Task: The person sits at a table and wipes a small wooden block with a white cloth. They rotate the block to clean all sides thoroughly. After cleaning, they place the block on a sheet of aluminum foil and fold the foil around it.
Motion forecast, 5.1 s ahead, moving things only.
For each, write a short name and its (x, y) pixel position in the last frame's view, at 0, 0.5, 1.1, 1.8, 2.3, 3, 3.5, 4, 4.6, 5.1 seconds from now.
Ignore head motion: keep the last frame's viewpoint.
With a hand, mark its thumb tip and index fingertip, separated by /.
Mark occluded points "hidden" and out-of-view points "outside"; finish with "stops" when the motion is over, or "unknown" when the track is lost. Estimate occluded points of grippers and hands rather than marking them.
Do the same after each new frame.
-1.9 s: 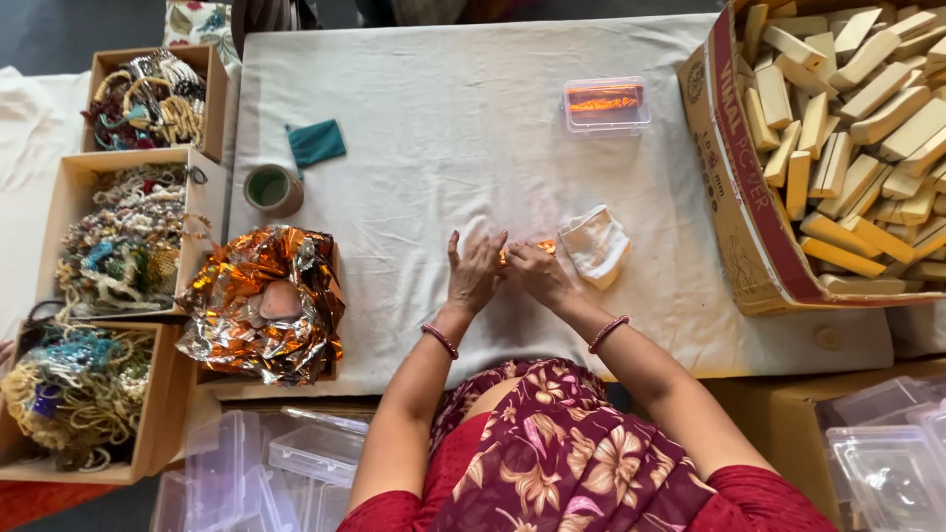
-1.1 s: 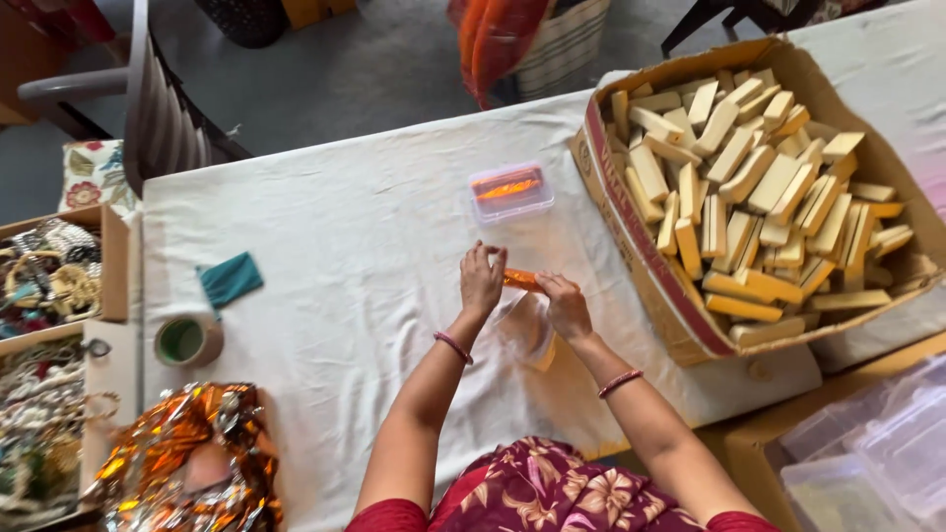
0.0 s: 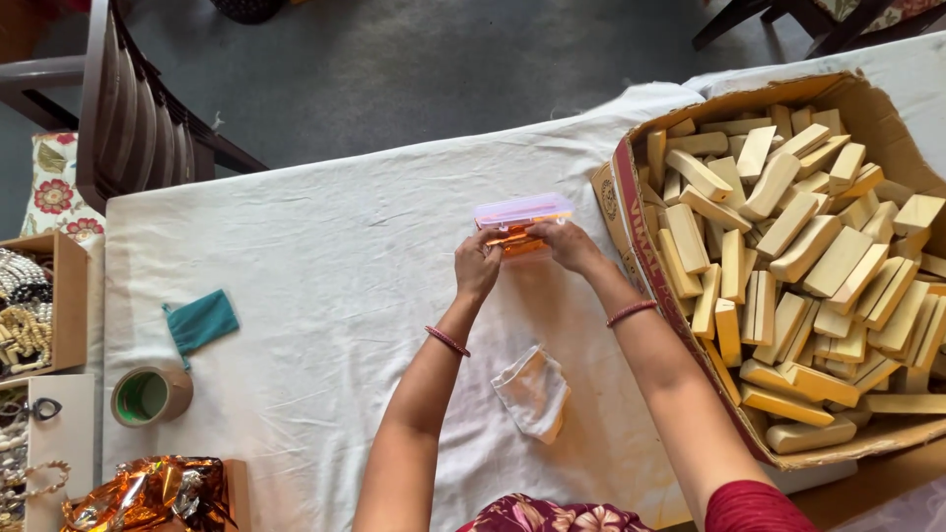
clear plastic lidded box: (523, 226) (522, 220) (509, 237) (505, 153) (502, 333) stops
white wiping cloth: (531, 393) (531, 393) (531, 393) (531, 393) (531, 393) (531, 393) (531, 393) (531, 393) (521, 413) (456, 423)
small wooden block: hidden hidden hidden hidden hidden (698, 145) (424, 397) (446, 410) (443, 423) (443, 385)
left hand: (497, 246)/(505, 234) (491, 242)/(501, 235) (473, 305)/(463, 288) (470, 304)/(456, 281) (477, 348)/(459, 324) (468, 401)/(452, 378) (420, 390)/(439, 381) (435, 405)/(434, 405) (443, 439)/(428, 430) (443, 404)/(428, 366)
right hand: (546, 234)/(526, 227) (535, 235)/(516, 229) (513, 270)/(514, 237) (516, 195)/(504, 177) (617, 157)/(621, 135) (687, 180)/(703, 143) (435, 442)/(428, 413) (429, 453)/(431, 434) (474, 424)/(479, 380) (472, 420)/(456, 402)

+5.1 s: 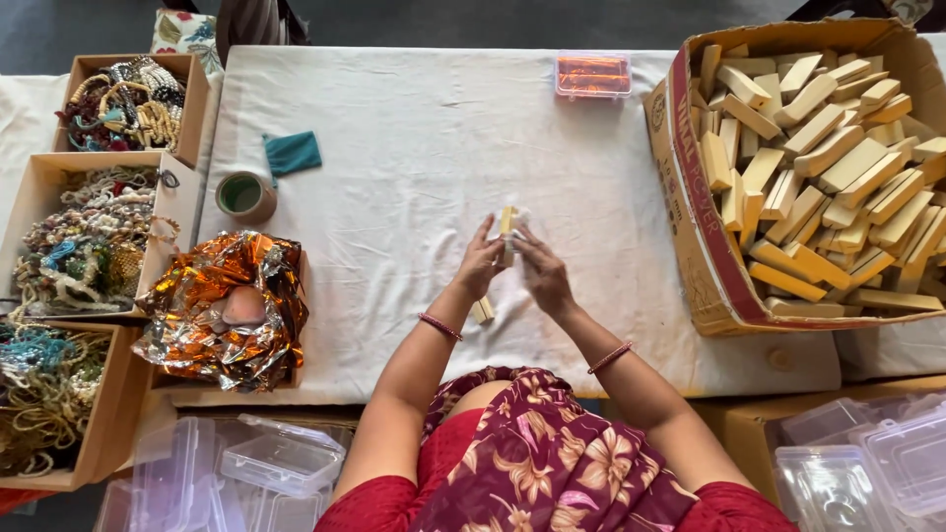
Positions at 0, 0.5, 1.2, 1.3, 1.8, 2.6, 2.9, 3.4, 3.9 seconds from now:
white wiping cloth: (517, 239) (538, 218) (524, 215) (531, 221) (525, 239) (537, 230) (517, 248) (518, 226) (530, 242)
small wooden block: (506, 225) (546, 221) (518, 254) (515, 258) (500, 253) (523, 253) (520, 256) (513, 260) (506, 265)
left hand: (503, 239)/(492, 214) (519, 256)/(522, 235) (506, 256)/(523, 253) (502, 248)/(515, 243) (489, 245)/(493, 232) (520, 257)/(526, 253) (519, 274)/(529, 273) (515, 253)/(524, 242) (502, 252)/(510, 242)
right hand: (526, 255)/(514, 239) (513, 247)/(530, 209) (525, 225)/(527, 204) (537, 226)/(531, 216) (542, 240)/(529, 226) (547, 223)/(535, 222) (524, 247)/(535, 220) (534, 216)/(530, 214) (540, 228)/(529, 224)

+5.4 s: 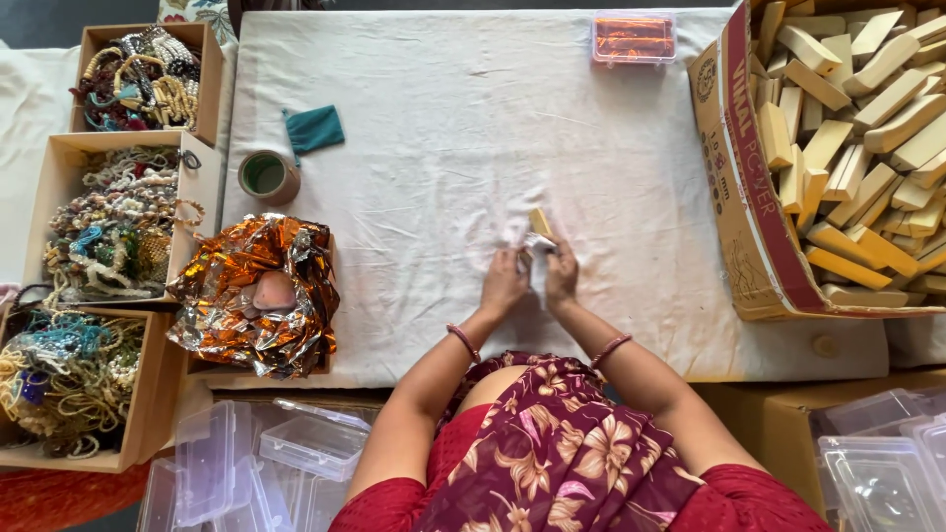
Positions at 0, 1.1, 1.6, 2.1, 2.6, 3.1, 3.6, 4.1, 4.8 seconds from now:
white wiping cloth: (538, 254) (489, 276) (499, 268) (504, 264) (520, 255) (505, 269) (510, 271) (516, 264) (521, 242)
small wooden block: hidden (515, 254) (508, 248) (505, 260) (502, 271) (515, 250) (517, 255) (501, 287) hidden
left hand: (526, 268)/(521, 247) (479, 247)/(510, 253) (492, 253)/(503, 257) (481, 250)/(493, 261) (486, 249)/(507, 258) (491, 251)/(506, 261) (499, 264)/(506, 264) (492, 258)/(507, 267) (493, 238)/(523, 245)
right hand: (547, 253)/(538, 239) (492, 284)/(499, 265) (499, 285)/(501, 252) (505, 278)/(508, 255) (510, 282)/(502, 256) (505, 286)/(494, 280) (511, 277)/(504, 266) (516, 271)/(508, 263) (509, 281)/(503, 264)

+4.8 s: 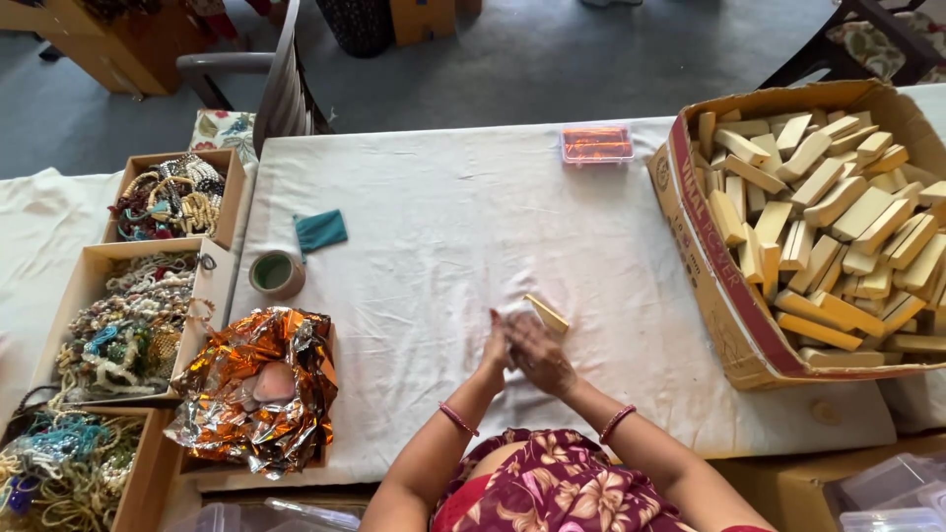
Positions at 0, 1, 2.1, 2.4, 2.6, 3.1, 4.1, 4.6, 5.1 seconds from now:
white wiping cloth: (517, 315) (532, 301) (532, 331) (547, 296) (525, 303) (536, 290) (548, 309) (534, 326) (505, 336)
small wooden block: hidden hidden (509, 310) (514, 300) (518, 293) hidden hidden (524, 296) (512, 314)
left hand: (491, 312)/(520, 318) (514, 299)/(523, 282) (497, 294)/(502, 292) (543, 318)/(555, 321) (507, 302)/(515, 288) (530, 300)/(527, 282) (548, 302)/(544, 280) (509, 292)/(518, 273) (494, 300)/(505, 290)
right hand: (506, 353)/(500, 337) (534, 301)/(518, 309) (531, 335)/(526, 326) (545, 290)/(561, 265) (533, 313)/(537, 287) (552, 292)/(535, 277) (555, 282)/(535, 286) (521, 332)/(534, 307) (526, 341)/(510, 319)

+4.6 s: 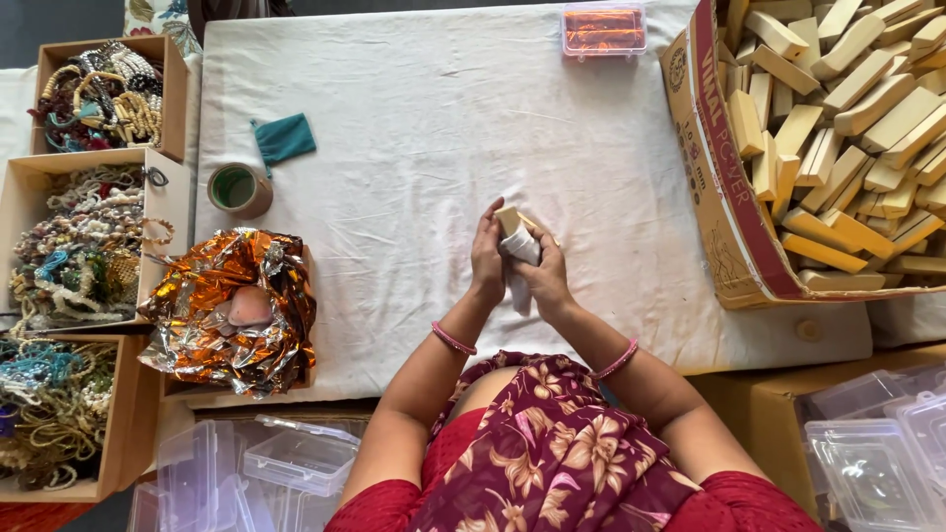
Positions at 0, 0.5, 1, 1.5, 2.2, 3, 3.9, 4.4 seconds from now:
white wiping cloth: (520, 254) (490, 266) (528, 228) (514, 221) (499, 240) (538, 219) (521, 271) (512, 297)
small wooden block: (535, 226) (535, 226) (517, 241) (512, 234) (500, 220) hidden hidden hidden
small wooden block: (510, 223) (497, 241) (528, 223) stops
left hand: (494, 220)/(503, 198) (478, 228)/(490, 217) (504, 236)/(503, 228) (504, 231)/(521, 219) (497, 224)/(512, 208) (536, 234)/(532, 224) (523, 237)/(525, 226) (495, 237)/(489, 218)
right hand: (507, 261)/(521, 234) (512, 270)/(496, 248) (535, 241)/(529, 216) (508, 250)/(512, 209) (509, 261)/(512, 225) (556, 215)/(547, 208) (535, 235)/(514, 231) (513, 258)/(501, 262)

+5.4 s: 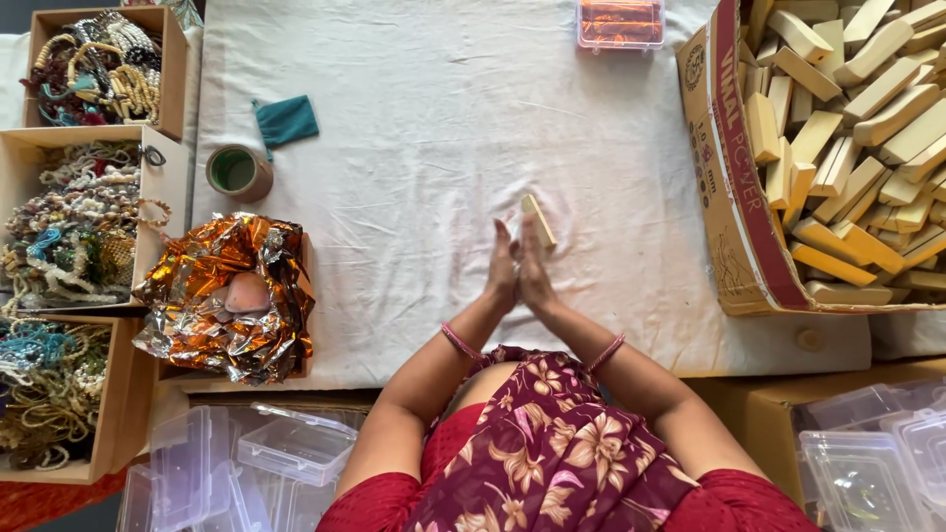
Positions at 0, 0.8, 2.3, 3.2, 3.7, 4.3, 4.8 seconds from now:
white wiping cloth: (517, 251) (505, 227) (556, 230) (519, 207) (529, 210) (511, 218) (512, 235)
small wooden block: (538, 220) hidden (514, 256) (507, 242) (503, 234) (501, 221) (499, 210)
left hand: (491, 222)/(514, 220) (491, 217)/(509, 199) (522, 266)/(519, 219) (495, 226)/(525, 219) (493, 217)/(500, 206) (481, 212)/(516, 208) (498, 214)/(496, 196)
right hand: (531, 229)/(524, 210) (500, 237)/(502, 204) (554, 230)/(559, 210) (505, 240)/(524, 198) (530, 226)/(525, 198) (524, 225)/(521, 194) (512, 257)/(510, 229)

